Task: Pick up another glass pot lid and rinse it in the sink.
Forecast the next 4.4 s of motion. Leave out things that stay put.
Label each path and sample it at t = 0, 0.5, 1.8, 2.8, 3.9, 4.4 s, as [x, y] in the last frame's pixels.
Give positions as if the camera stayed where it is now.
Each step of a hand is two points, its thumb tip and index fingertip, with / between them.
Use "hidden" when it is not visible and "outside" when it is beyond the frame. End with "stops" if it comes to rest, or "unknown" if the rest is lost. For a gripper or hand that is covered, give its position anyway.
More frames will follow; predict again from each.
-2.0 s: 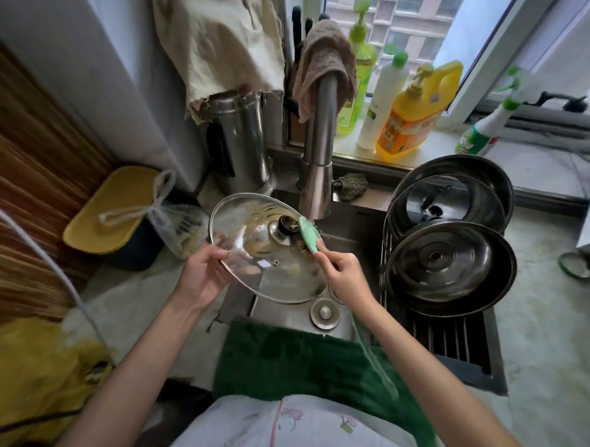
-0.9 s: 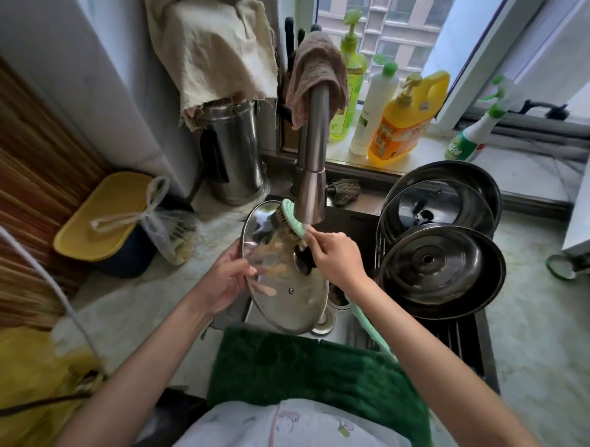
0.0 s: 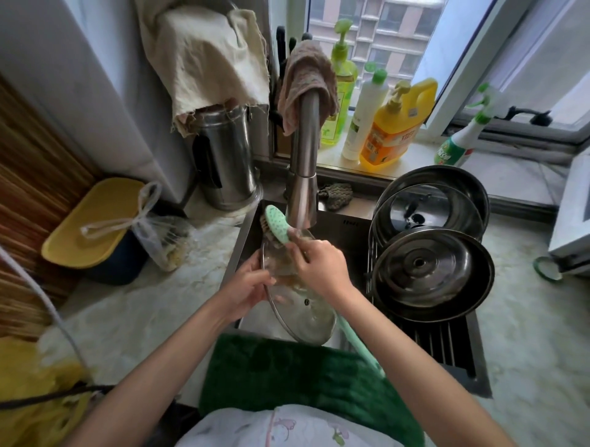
glass pot lid with black knob: [297, 288] [293, 275] [290, 257] [337, 263] [318, 259] [285, 271]
green long-handled dish brush: [324, 290] [337, 286] [354, 323] [361, 320] [348, 302] [319, 306]
left hand: [277, 281]/[287, 250] [275, 277]/[281, 252] [255, 265]/[250, 250] [302, 244]/[304, 231] [316, 286]/[319, 254] [313, 266]/[307, 240]
right hand: [292, 241]/[290, 235] [303, 227]/[305, 242] [347, 269]/[345, 281] [367, 278]/[367, 275] [343, 258]/[340, 251] [311, 254]/[304, 256]

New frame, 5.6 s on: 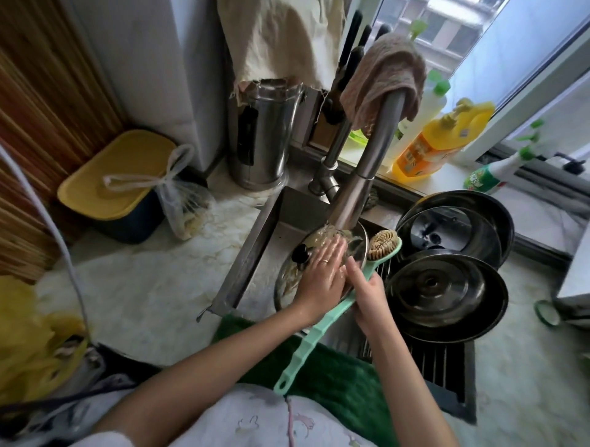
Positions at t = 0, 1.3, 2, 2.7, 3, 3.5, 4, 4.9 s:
glass pot lid with black knob: [318, 270] [338, 291] [350, 262] [344, 295] [338, 293] [322, 263] [321, 255] [309, 245]
green long-handled dish brush: [339, 310] [403, 340] [367, 304] [404, 345] [402, 330] [368, 293] [368, 286] [382, 288]
left hand: [343, 264]/[344, 240] [333, 242]/[343, 235] [324, 282]/[329, 267] [359, 265]/[371, 289] [307, 291]/[323, 286] [289, 273]/[302, 261] [294, 271]/[304, 248] [293, 265]/[291, 223]
right hand: [346, 259]/[335, 259] [389, 278]/[365, 276] [376, 254]/[371, 256] [370, 327]/[385, 321] [372, 302]/[377, 306] [321, 271]/[310, 250] [335, 251]/[329, 233] [354, 256]/[349, 238]

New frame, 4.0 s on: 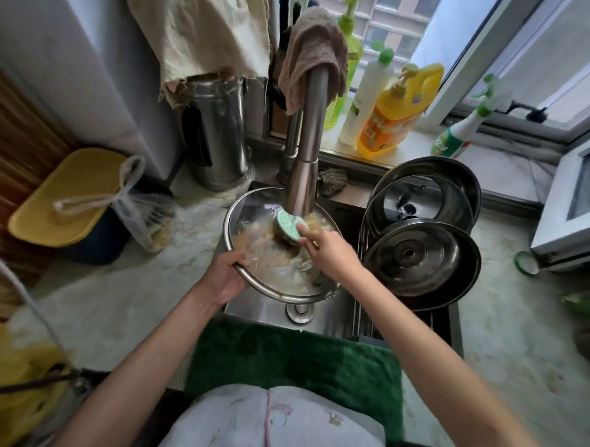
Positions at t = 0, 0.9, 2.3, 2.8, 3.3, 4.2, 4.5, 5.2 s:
glass pot lid with black knob: [284, 245] [270, 237] [257, 218] [263, 231] [274, 248] [263, 240] [254, 226] [331, 221]
green long-handled dish brush: [339, 267] [355, 266] [341, 296] [340, 258] [329, 262] [379, 277] [322, 298] [365, 271]
left hand: [255, 265]/[269, 241] [253, 260]/[252, 217] [250, 231]/[248, 208] [247, 254]/[243, 211] [252, 272]/[260, 224] [240, 270]/[247, 214] [231, 262]/[230, 202] [282, 247]/[292, 218]
right hand: [301, 238]/[295, 221] [323, 240]/[317, 223] [317, 260]/[317, 246] [309, 235]/[309, 226] [297, 235]/[294, 222] [342, 255]/[347, 238] [311, 246]/[310, 257] [379, 236]/[372, 222]

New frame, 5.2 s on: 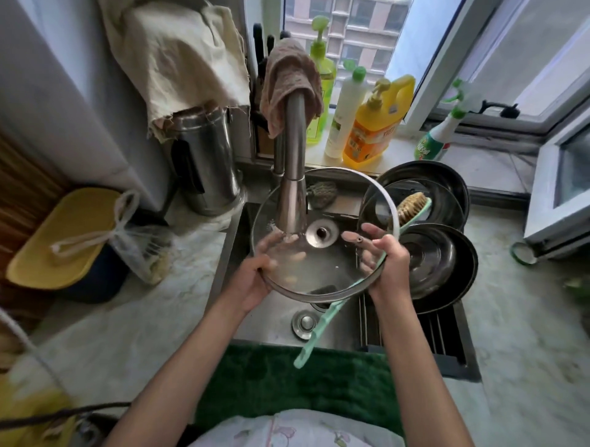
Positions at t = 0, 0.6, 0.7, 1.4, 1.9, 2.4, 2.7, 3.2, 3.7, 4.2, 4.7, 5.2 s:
glass pot lid with black knob: [324, 234] [331, 268] [325, 274] [335, 272] [298, 272] [278, 236] [302, 235] [300, 263] [280, 247] [304, 254] [308, 259] [286, 262]
green long-handled dish brush: [364, 279] [364, 302] [359, 308] [364, 312] [340, 327] [308, 288] [341, 275] [344, 302] [306, 304] [340, 282] [358, 292] [388, 284]
left hand: [280, 265]/[287, 235] [342, 269]/[333, 239] [329, 259]/[331, 231] [286, 281]/[297, 259] [269, 272]/[260, 259] [230, 256]/[222, 213] [247, 258]/[246, 223] [255, 271]/[257, 254] [248, 242]/[245, 207] [274, 266]/[266, 230] [295, 293]/[310, 275] [281, 280]/[290, 269]
right hand: [373, 243]/[364, 231] [368, 264]/[364, 259] [362, 270]/[360, 269] [374, 274]/[373, 271] [342, 275]/[337, 280] [331, 238]/[319, 246] [349, 240]/[340, 234] [348, 262]/[344, 263] [325, 252]/[314, 261] [345, 241]/[337, 247] [367, 225]/[352, 249] [333, 246]/[327, 230]

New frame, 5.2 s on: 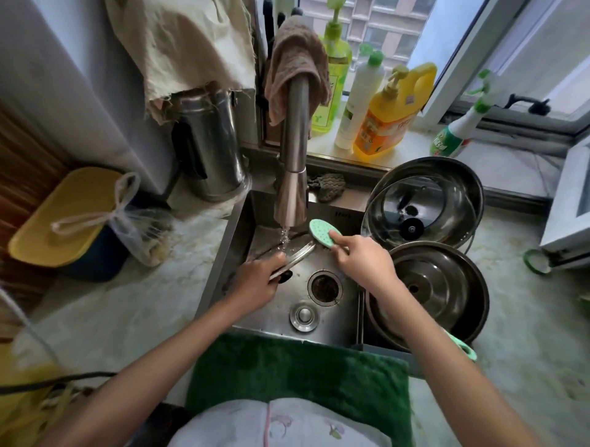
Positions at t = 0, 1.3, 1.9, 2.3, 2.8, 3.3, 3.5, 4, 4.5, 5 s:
glass pot lid with black knob: [284, 255] [285, 245] [313, 255] [330, 255] [329, 249] [323, 252] [310, 272] [300, 268] [288, 270] [282, 276]
green long-handled dish brush: [387, 286] [335, 319] [343, 314] [349, 308] [356, 302] [347, 300] [349, 311] [328, 288] [317, 285] [310, 284]
left hand: [277, 274]/[288, 263] [256, 237]/[240, 232] [259, 234]/[276, 233] [299, 241]/[295, 227] [289, 231]/[288, 232] [301, 250]/[297, 232] [285, 243]/[287, 228] [317, 237]/[310, 221] [308, 265]/[310, 236] [302, 260]/[301, 233]
right hand: [333, 243]/[328, 226] [344, 270]/[327, 271] [368, 257]/[348, 259] [371, 254]/[359, 253] [381, 247]/[357, 245] [366, 245]/[344, 247] [357, 251]/[341, 251] [322, 239]/[319, 245] [307, 242]/[300, 243] [297, 248]/[290, 249]

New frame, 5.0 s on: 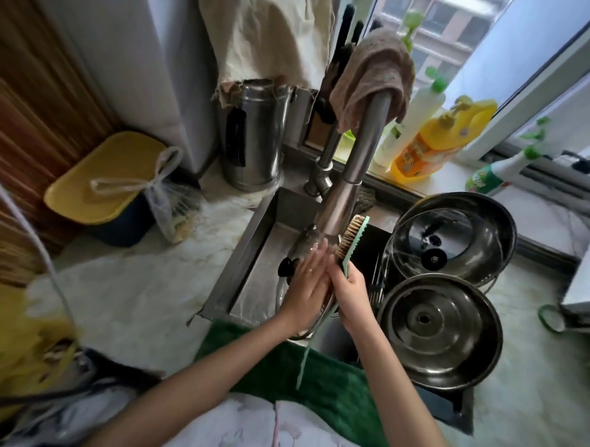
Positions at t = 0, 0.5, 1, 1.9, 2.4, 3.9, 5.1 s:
glass pot lid with black knob: [306, 281] [331, 269] [358, 277] [338, 277] [308, 282] [307, 259] [287, 254]
green long-handled dish brush: [334, 295] [367, 290] [389, 316] [362, 333] [374, 308] [385, 305] [383, 297]
left hand: [331, 269]/[333, 242] [315, 286]/[308, 262] [313, 251]/[316, 252] [344, 272]/[335, 295] [278, 287]/[293, 250] [275, 283]/[294, 238] [263, 268]/[273, 233]
right hand: [327, 256]/[320, 256] [368, 258]/[360, 261] [403, 269]/[397, 271] [333, 332]/[345, 331] [344, 292]/[360, 261] [337, 266]/[339, 247] [341, 254]/[339, 255]

